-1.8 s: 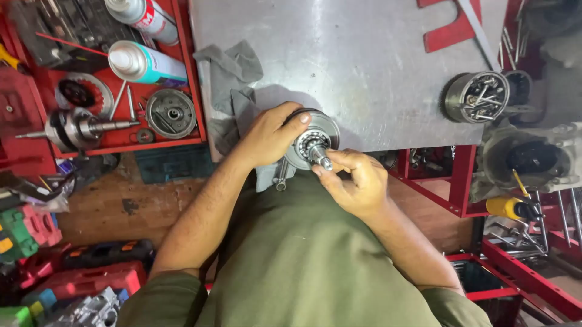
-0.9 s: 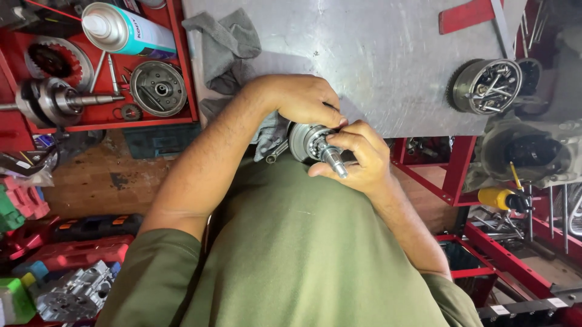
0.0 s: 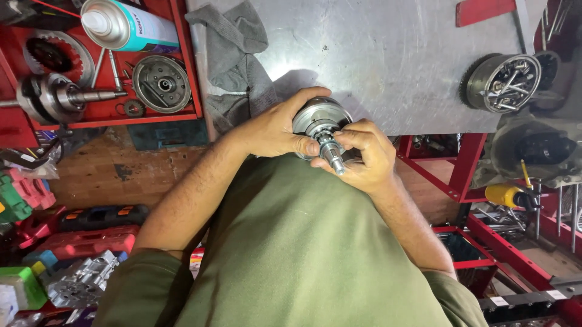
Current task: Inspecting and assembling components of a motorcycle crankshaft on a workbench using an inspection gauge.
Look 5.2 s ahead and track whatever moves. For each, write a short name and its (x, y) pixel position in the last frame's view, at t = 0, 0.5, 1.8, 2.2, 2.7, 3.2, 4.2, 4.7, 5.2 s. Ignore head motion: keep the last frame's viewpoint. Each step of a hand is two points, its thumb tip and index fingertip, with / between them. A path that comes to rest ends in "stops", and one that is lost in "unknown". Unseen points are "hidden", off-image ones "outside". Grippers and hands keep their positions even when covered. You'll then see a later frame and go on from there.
steel crankshaft with bearing and connecting rod: (323, 132) (324, 127) (323, 126) (317, 123) (310, 114) (278, 83) (308, 163) outside outside
grey cloth rag: hidden hidden hidden hidden (237, 160) (290, 130) (352, 106) stops
left hand: (323, 153)/(331, 90) (325, 150)/(334, 90) (321, 147)/(331, 90) (315, 142)/(321, 92) (306, 125)/(311, 78) (281, 78)/(290, 48) (319, 121)/(346, 123) unknown
right hand: (315, 156)/(337, 132) (318, 151)/(342, 132) (318, 152)/(340, 130) (319, 149)/(343, 125) (314, 150)/(338, 107) (304, 137)/(308, 111) (392, 229)/(398, 221) outside outside

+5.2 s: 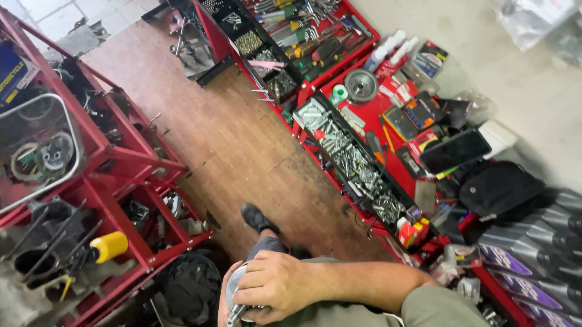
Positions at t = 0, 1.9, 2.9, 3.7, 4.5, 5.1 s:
steel crankshaft with bearing and connecting rod: (238, 292) hidden (156, 167) outside outside outside
deep steel socket: hidden outside (137, 120) outside outside outside
right hand: (240, 313)/(240, 301) outside (135, 119)/(127, 126) outside outside outside

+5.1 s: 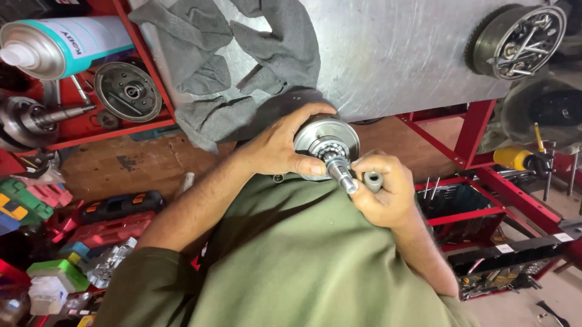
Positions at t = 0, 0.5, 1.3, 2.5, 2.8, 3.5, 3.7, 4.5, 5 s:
steel crankshaft with bearing and connecting rod: (326, 149) (327, 152) (321, 159) (319, 158) (320, 158) (316, 161) (317, 160) (319, 160) (318, 155)
deep steel socket: (373, 180) (363, 179) (355, 189) (349, 200) (353, 195) (364, 207) (368, 210) (332, 214) (331, 222)
left hand: (324, 172)/(333, 110) (325, 180)/(335, 113) (320, 184)/(331, 119) (315, 185)/(328, 118) (314, 183)/(328, 125) (313, 188)/(327, 131) (312, 185)/(326, 128) (316, 183)/(326, 127) (316, 178)/(325, 123)
right hand: (345, 183)/(355, 164) (329, 182)/(343, 160) (323, 188)/(335, 170) (339, 208)/(353, 191) (351, 208)/(365, 191) (346, 197)/(340, 189) (367, 223)/(381, 214) (334, 225)/(339, 240) (331, 226)/(338, 246)

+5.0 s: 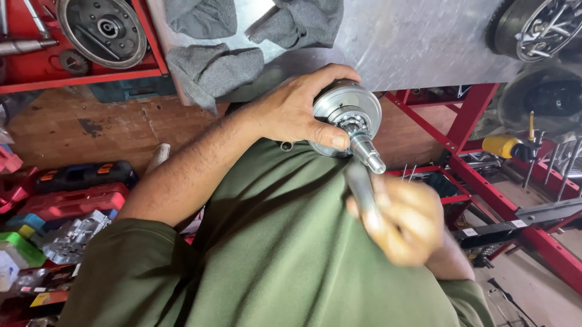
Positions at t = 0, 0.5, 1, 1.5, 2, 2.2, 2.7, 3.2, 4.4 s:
deep steel socket: (362, 193) (389, 186) (381, 164) (375, 158) (422, 148) (408, 157) (387, 169) (361, 180) (412, 164)
left hand: (345, 144)/(356, 82) (341, 144)/(356, 82) (340, 154)/(357, 90) (340, 156)/(357, 93) (338, 154)/(358, 91) (338, 154)/(358, 89) (341, 152)/(359, 88) (345, 142)/(359, 82) (343, 148)/(362, 86)
right hand: (357, 198)/(375, 218) (381, 198)/(407, 202) (388, 178)/(400, 180) (389, 170)/(395, 174) (424, 167)/(451, 161) (412, 175)/(442, 167) (384, 187)/(405, 188) (357, 193)/(376, 200) (384, 163)/(395, 133)

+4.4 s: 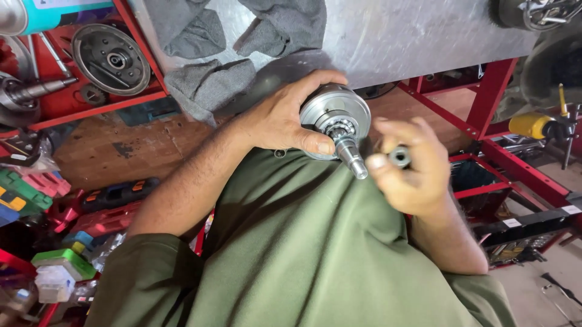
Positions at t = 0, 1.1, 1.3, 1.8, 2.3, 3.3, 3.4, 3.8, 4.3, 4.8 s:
deep steel socket: (399, 157) (375, 150) (375, 148) (376, 145) (378, 146) stops
left hand: (330, 147)/(344, 83) (334, 145)/(346, 81) (334, 145)/(346, 80) (334, 142)/(348, 79) (336, 151)/(351, 76) (340, 141)/(353, 74) stops
right hand: (370, 159)/(379, 127) (333, 161)/(354, 125) (333, 160)/(354, 124) (335, 158)/(355, 121) (335, 153)/(353, 122) (338, 151)/(361, 120) stops

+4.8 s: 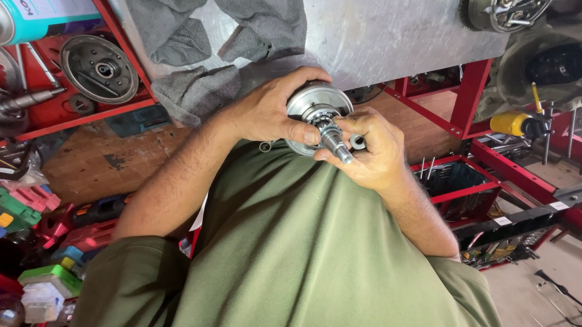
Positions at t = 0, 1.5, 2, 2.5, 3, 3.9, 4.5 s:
right hand: (318, 151)/(339, 121) (317, 146)/(338, 117) (316, 145)/(337, 115) (318, 156)/(337, 127) (316, 163)/(338, 132) stops

